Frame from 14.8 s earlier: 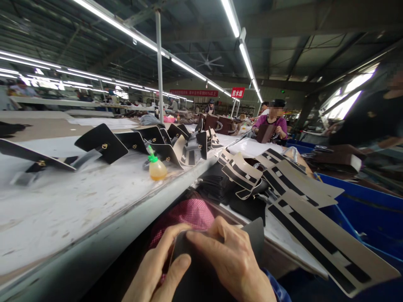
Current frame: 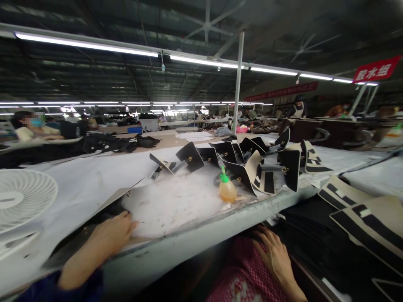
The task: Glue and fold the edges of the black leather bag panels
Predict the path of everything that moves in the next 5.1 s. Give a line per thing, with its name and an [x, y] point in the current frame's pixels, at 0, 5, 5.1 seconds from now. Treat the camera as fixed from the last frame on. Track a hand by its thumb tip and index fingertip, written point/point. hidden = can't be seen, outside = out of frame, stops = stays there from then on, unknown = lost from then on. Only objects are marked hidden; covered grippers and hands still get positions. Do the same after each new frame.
left hand: [133, 221]/[129, 222] [234, 287]/[230, 262] unknown
right hand: [256, 240]/[253, 233] outside outside

